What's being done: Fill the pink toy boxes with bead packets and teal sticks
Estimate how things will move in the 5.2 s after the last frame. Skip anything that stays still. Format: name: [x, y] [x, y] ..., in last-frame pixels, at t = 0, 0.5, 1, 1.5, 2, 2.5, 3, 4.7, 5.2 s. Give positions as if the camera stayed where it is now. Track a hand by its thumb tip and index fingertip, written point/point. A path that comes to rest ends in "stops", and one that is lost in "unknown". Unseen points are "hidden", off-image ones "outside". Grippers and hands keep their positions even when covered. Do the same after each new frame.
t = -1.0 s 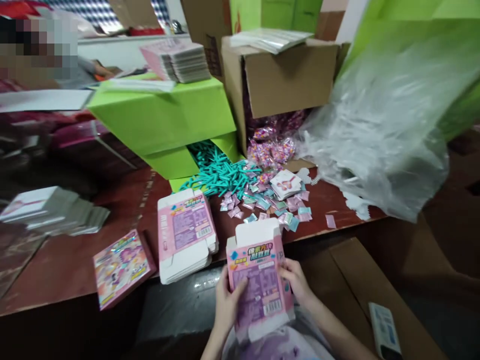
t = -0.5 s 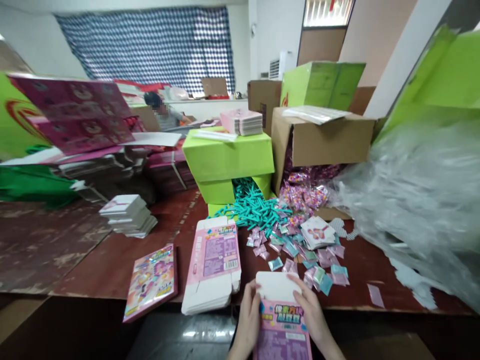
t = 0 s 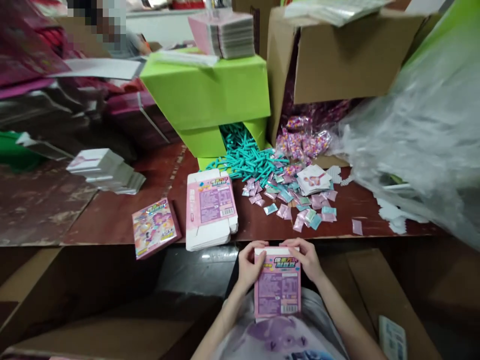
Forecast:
pink toy box: [277, 283] [280, 284] [275, 257] [276, 264] [279, 259] [283, 260] stops
white card with pink print: [313, 178] [313, 178] [313, 176] [315, 176] [281, 235] hidden hidden hidden hidden
clear packet of colorful beads: hidden hidden hidden hidden hidden hidden hidden [327, 165] [293, 209]
white plastic pegboard: hidden hidden hidden hidden hidden hidden hidden [361, 166] [306, 221]
left hand: [265, 248]/[265, 245] [274, 262]/[270, 257] [334, 306]/[327, 294] [310, 310]/[301, 298] [305, 312]/[299, 303] [266, 204]/[264, 196] [260, 187]/[255, 180] [254, 189]/[252, 186] [278, 222]/[275, 223]
right hand: [287, 247]/[286, 247] [291, 260]/[290, 257] [326, 172]/[332, 170] [322, 173]/[324, 176] [290, 223]/[287, 224] [349, 218]/[356, 213] [352, 194]/[351, 185] [339, 160]/[340, 164] [302, 202]/[300, 206]

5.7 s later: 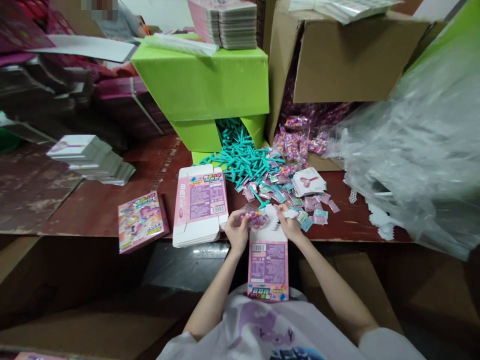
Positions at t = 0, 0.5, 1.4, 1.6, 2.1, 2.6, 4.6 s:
pink toy box: [268, 266] [268, 266] [269, 267] [270, 266] [270, 265] [270, 274] [136, 224]
clear packet of colorful beads: [257, 218] [263, 219] [265, 234] [267, 234] hidden hidden hidden
white plastic pegboard: [276, 216] [282, 227] [277, 234] hidden hidden hidden hidden
left hand: [247, 213]/[245, 212] [251, 211]/[247, 211] [263, 227]/[263, 224] [264, 224]/[264, 224] [249, 245]/[256, 241] [258, 244]/[260, 242] [128, 231]/[120, 231]
right hand: [279, 212]/[277, 216] [280, 234]/[284, 230] [279, 226]/[281, 223] [273, 227]/[275, 229] [285, 245]/[283, 251] [283, 244]/[284, 240] [226, 199]/[230, 193]

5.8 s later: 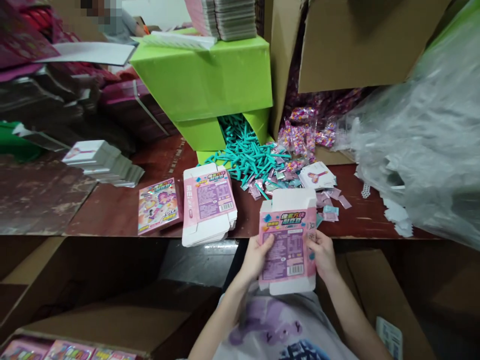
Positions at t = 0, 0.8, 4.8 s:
pink toy box: [287, 245] [279, 271] [284, 261]
left hand: [276, 237]/[283, 237] [269, 252]/[267, 239] [265, 203]/[256, 200]
right hand: [302, 234]/[302, 232] [296, 231]/[298, 227] [362, 191]/[369, 192]

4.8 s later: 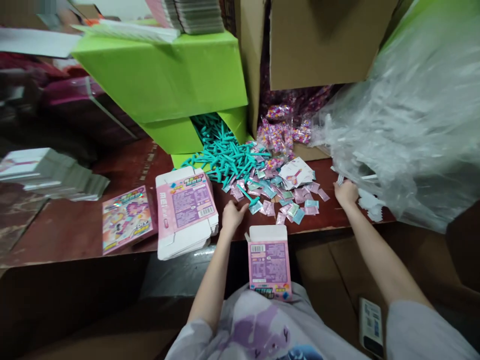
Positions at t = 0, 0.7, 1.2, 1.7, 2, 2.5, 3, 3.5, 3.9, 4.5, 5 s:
pink toy box: [269, 264] [269, 264] [269, 264] [269, 264] [270, 259] [265, 264] [265, 264] [263, 266] [261, 266] [258, 270] [257, 273]
clear packet of colorful beads: [301, 133] [301, 133] [301, 133] [299, 133] [288, 207] [248, 219] [250, 230] hidden hidden hidden hidden
white plastic pegboard: [341, 178] [317, 165] [316, 148] [314, 127] [326, 191] [294, 196] [290, 203] [280, 217] [265, 235] hidden hidden
teal stick: hidden [234, 191] [226, 192] [256, 219] [269, 230] hidden hidden hidden hidden hidden hidden
left hand: [247, 203]/[238, 201] [238, 192]/[234, 185] [230, 191]/[220, 186] [258, 223]/[257, 219] [264, 233]/[266, 230] [241, 229]/[235, 222] [240, 230]/[239, 214] [258, 240]/[260, 239] [251, 238]/[260, 236] [229, 256]/[239, 254] [243, 253]/[242, 233]
right hand: [337, 183]/[343, 183] [322, 181]/[323, 183] unknown

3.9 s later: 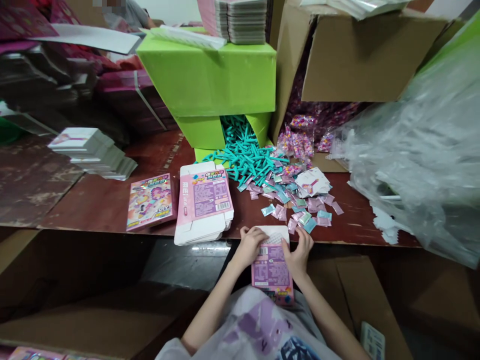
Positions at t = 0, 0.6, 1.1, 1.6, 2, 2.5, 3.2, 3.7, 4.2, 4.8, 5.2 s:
pink toy box: [271, 267] [270, 269] [266, 273] [264, 285] [266, 285] [269, 287] [140, 199] [136, 201] stops
pink toy box: [204, 198] [204, 198] [204, 198] [204, 198] [204, 198] [204, 198] [205, 199] [214, 186] [212, 184] [277, 244] [275, 266]
left hand: [263, 238]/[271, 237] [243, 250]/[251, 251] [254, 250]/[254, 231] [251, 247]/[254, 238] [257, 247]/[258, 250] [265, 262]/[264, 255] [133, 225]/[134, 216] [191, 204]/[183, 196] [198, 196]/[185, 186] [265, 235]/[267, 232] [271, 252]/[261, 222]
right hand: [284, 239]/[294, 229] [287, 244]/[281, 237] [281, 252]/[275, 246] [282, 250]/[275, 256] [278, 247]/[275, 249] [283, 263]/[279, 259] [229, 201]/[231, 200] [239, 190]/[238, 190] [236, 195]/[238, 196] [295, 228]/[292, 236] [295, 236]/[292, 233]

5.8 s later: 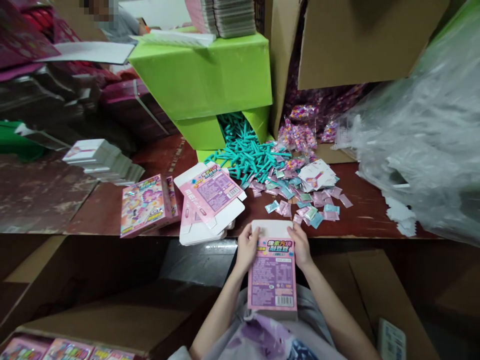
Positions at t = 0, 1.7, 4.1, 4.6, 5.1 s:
pink toy box: [273, 271] [289, 261] stops
large clear plastic bag: [421, 150] [421, 150] hidden outside outside
left hand: [259, 230]/[260, 230] [316, 304]/[311, 305] [253, 168]/[248, 164] [306, 149]/[305, 135] outside

